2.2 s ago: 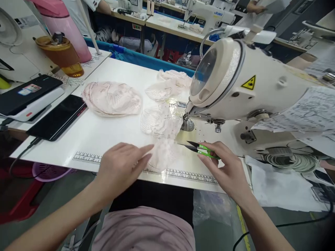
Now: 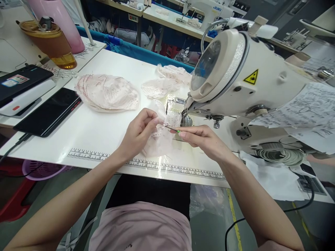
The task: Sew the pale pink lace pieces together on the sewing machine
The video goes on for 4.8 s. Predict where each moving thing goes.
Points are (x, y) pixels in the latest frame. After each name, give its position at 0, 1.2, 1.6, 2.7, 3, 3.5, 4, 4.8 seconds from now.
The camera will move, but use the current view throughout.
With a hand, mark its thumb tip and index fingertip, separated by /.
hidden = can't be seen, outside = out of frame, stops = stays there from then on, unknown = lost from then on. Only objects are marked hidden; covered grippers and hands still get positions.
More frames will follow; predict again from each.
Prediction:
green-handled thread snips: (177, 131) (175, 131) (174, 130) (217, 153) (212, 151) (178, 152) (166, 144) (185, 183)
pale pink lace piece: (158, 136) (157, 135) (156, 135) (155, 142) (165, 145) (156, 156) (156, 159) (159, 205)
pale pink lace piece: (157, 89) (157, 89) (157, 89) (129, 69) (126, 70) stops
left hand: (159, 119)/(157, 122) (159, 118)/(157, 123) (159, 117)/(157, 122) (139, 67)/(139, 61) (168, 149)/(167, 138) (151, 168)/(161, 170) (148, 169)/(157, 170) (142, 184)/(147, 186)
right hand: (178, 133)/(171, 131) (179, 132)/(170, 132) (178, 132)/(170, 133) (220, 158)/(211, 152) (213, 157)/(207, 150) (186, 156)/(178, 149) (178, 148)/(169, 143) (185, 181)/(174, 176)

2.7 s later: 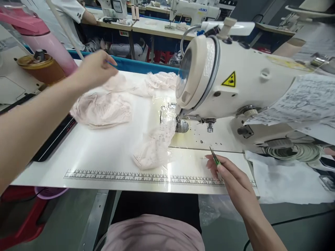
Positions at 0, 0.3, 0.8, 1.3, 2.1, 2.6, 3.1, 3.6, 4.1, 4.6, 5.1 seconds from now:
green-handled thread snips: (215, 159) (209, 158) (174, 161) (161, 155) (179, 200) (189, 206) (190, 199) (192, 210) (207, 219) (211, 214) (206, 207)
pale pink lace piece: (150, 153) (160, 155) (151, 168) (152, 172) (152, 227) (161, 241) (161, 219) (153, 224) (179, 229) (184, 225) (171, 230)
left hand: (125, 82)/(124, 77) (163, 160)/(161, 148) (146, 183)/(156, 184) (143, 184)/(152, 184) (132, 206)/(138, 206) (151, 239)/(155, 215) (151, 203)/(155, 200) outside/(158, 248) (179, 231)/(182, 203) (185, 225)/(182, 214) (182, 214)/(182, 211)
right hand: (218, 165)/(209, 158) (210, 164)/(204, 157) (182, 165)/(174, 158) (173, 158)/(164, 153) (178, 198)/(168, 191) (174, 217)/(175, 210) (177, 205)/(176, 203) (180, 217)/(174, 213) (189, 234)/(191, 226) (187, 232)/(194, 216) (186, 212)/(189, 206)

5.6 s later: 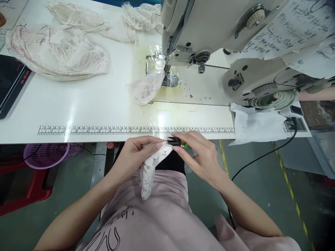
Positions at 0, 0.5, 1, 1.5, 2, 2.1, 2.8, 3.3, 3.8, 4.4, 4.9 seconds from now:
green-handled thread snips: (179, 143) (178, 143) (177, 144) (177, 144) (177, 145) (177, 145) (177, 147) (186, 153) (184, 152) (180, 159) (195, 155)
pale pink lace piece: (152, 166) (151, 167) (151, 167) (151, 168) (151, 167) (152, 167) (154, 166) (157, 163) (155, 166) (158, 163) (159, 160)
left hand: (164, 143)/(166, 141) (163, 143)/(166, 143) (164, 144)/(167, 142) (164, 145)/(165, 144) (165, 146)/(166, 145) (165, 146)/(166, 145) (166, 146)/(166, 150) (166, 146)/(166, 151) stops
right hand: (175, 147)/(173, 135) (175, 147)/(174, 136) (174, 147)/(173, 137) (174, 148)/(173, 139) (175, 148)/(174, 139) (176, 148)/(174, 140) (175, 149)/(173, 142) (170, 154)/(173, 147) (178, 146)/(173, 147) (177, 146)/(171, 147) (180, 144)/(177, 142)

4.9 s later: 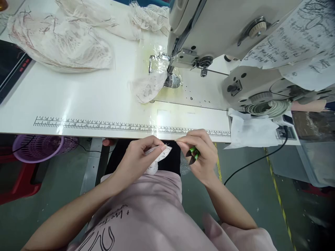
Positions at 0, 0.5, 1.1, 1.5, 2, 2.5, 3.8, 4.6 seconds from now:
green-handled thread snips: (193, 154) (187, 148) (192, 146) (187, 146) (188, 153) (200, 150) (190, 145) (192, 151)
pale pink lace piece: (157, 158) (160, 156) (161, 156) (160, 154) (160, 156) (161, 160) (164, 155) (163, 149)
left hand: (165, 145)/(164, 152) (165, 146)/(165, 144) (165, 148)/(164, 153) (167, 147)/(166, 152) (169, 148)/(166, 154) (168, 156)/(164, 163) (164, 144)/(161, 149) (158, 149)/(169, 155)
right hand: (179, 143)/(177, 141) (173, 145)/(171, 145) (175, 142)/(171, 134) (168, 145)/(168, 146) (175, 144)/(173, 145) (183, 147)/(183, 148) (173, 145)/(173, 149) (172, 150)/(169, 146)

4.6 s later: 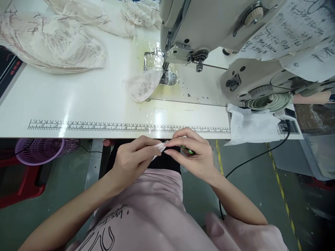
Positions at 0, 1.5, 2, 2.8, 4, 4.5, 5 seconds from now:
green-handled thread snips: (188, 150) (189, 144) (189, 154) (193, 142) (182, 139) (181, 148) (180, 155)
pale pink lace piece: (159, 149) (162, 148) (160, 151) (159, 156) (155, 158) (154, 158) (156, 154)
left hand: (154, 149)/(165, 154) (155, 152)/(163, 159) (154, 151)/(163, 158) (150, 158)/(159, 166) (157, 146)/(159, 150) (156, 148)/(161, 150) (156, 151)/(160, 154)
right hand: (168, 150)/(165, 146) (174, 142)/(173, 139) (170, 154)/(161, 149) (185, 141)/(185, 144) (167, 140)/(169, 144) (164, 147)/(160, 144) (169, 150)/(160, 148)

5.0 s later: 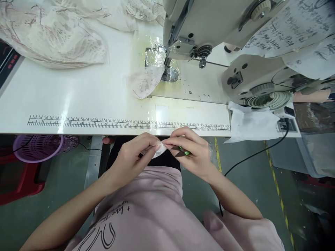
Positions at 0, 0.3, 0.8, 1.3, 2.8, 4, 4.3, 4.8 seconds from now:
green-handled thread snips: (182, 151) (176, 158) (183, 158) (181, 150) (184, 138) (183, 140) (185, 147) (179, 147)
left hand: (158, 147)/(162, 150) (157, 147)/(162, 151) (156, 146)/(161, 149) (161, 147)/(162, 151) (161, 145)/(160, 151) (161, 150)/(162, 151) (152, 151)/(160, 161) (148, 151)/(157, 159)
right hand: (171, 146)/(163, 144) (176, 146)/(165, 145) (176, 149)/(169, 146) (171, 144)/(165, 144) (170, 141)/(170, 146) (165, 150)/(169, 150) (171, 149)/(167, 151) (167, 146)/(162, 147)

